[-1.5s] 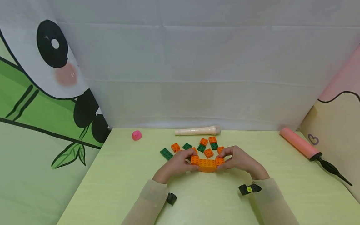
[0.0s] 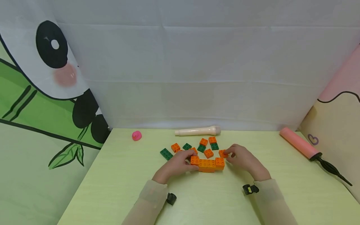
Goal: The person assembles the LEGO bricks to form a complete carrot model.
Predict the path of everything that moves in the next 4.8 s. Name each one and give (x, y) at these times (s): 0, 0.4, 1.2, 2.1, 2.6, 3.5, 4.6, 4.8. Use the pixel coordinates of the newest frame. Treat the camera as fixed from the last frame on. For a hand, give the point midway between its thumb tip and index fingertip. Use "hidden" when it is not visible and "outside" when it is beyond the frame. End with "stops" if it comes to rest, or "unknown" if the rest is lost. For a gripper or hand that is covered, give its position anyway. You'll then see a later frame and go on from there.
small orange LEGO brick: (223, 154) (227, 157) (228, 156) (209, 157) (205, 161) (205, 162) (206, 160) (206, 160)
right hand: (219, 156) (220, 157) (221, 157) (202, 159) (198, 163) (199, 164) (208, 148) (211, 148)

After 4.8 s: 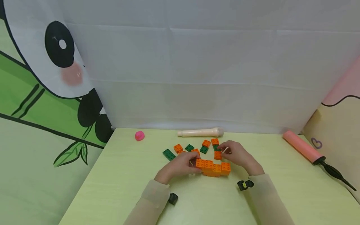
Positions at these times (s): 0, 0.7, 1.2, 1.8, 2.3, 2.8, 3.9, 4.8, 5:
small orange LEGO brick: (218, 155) (220, 155) (221, 153) (218, 163) (218, 165) (217, 168) hidden hidden hidden
small orange LEGO brick: (196, 151) (196, 151) (196, 151) (196, 151) (196, 151) (196, 151) (196, 155) (193, 161) (193, 162)
left hand: (195, 167) (196, 167) (196, 167) (196, 166) (196, 166) (194, 169) (189, 161) stops
right hand: (214, 152) (214, 155) (214, 154) (212, 164) (212, 166) stops

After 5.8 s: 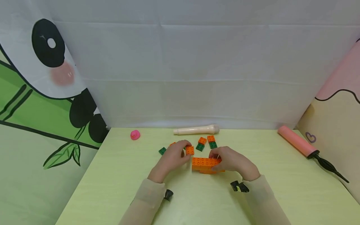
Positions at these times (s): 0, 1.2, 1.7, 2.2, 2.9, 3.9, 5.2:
orange LEGO carrot assembly: (207, 165) (208, 166) (207, 166) (206, 169) (205, 167) (201, 166) (201, 157)
small orange LEGO brick: (190, 151) (200, 158) (201, 159) (199, 162) (197, 161) (195, 160) (193, 151)
small orange LEGO brick: hidden hidden hidden hidden hidden (178, 159) (186, 141)
left hand: (187, 151) (197, 160) (197, 159) (196, 162) (188, 163) (174, 160) (182, 142)

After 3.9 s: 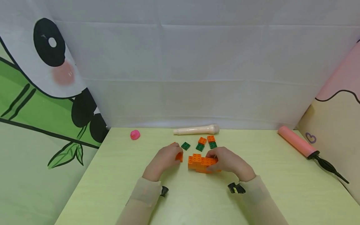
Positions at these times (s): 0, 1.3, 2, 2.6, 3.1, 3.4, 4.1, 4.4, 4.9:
orange LEGO carrot assembly: (203, 164) (202, 155) (205, 155) (204, 155) (204, 157) (203, 157) (199, 157) stops
small orange LEGO brick: (197, 157) (194, 149) hidden hidden hidden hidden hidden hidden hidden
small orange LEGO brick: (179, 157) (188, 139) (202, 149) (201, 149) stops
left hand: (176, 158) (183, 140) (198, 150) (196, 151) (195, 153) (195, 154) (175, 142) (177, 146) (176, 147)
right hand: (201, 165) (206, 156) (206, 156) (205, 156) stops

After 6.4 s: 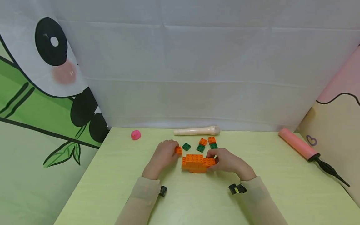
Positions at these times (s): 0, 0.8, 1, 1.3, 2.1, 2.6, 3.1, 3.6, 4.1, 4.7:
small orange LEGO brick: (178, 151) (200, 156) (200, 158) (200, 158) (199, 161) (198, 162) (198, 162) (201, 163) hidden hidden
left hand: (174, 150) (194, 157) (193, 159) (192, 160) (190, 164) (191, 164) (191, 164) (195, 165) (198, 156) (199, 141)
right hand: (202, 166) (194, 165) (193, 165) (194, 165) (193, 168) (193, 168) (196, 167) (201, 168) (207, 167) (210, 168)

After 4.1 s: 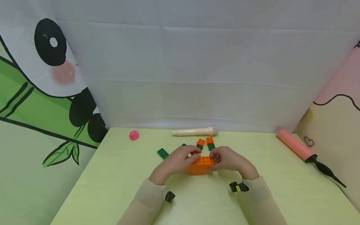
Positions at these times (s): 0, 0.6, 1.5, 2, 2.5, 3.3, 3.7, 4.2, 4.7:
small orange LEGO brick: (201, 142) (201, 143) (196, 143) (191, 144) (192, 150) (196, 153) stops
left hand: (196, 154) (197, 140) (191, 142) (187, 144) (187, 151) (190, 154) stops

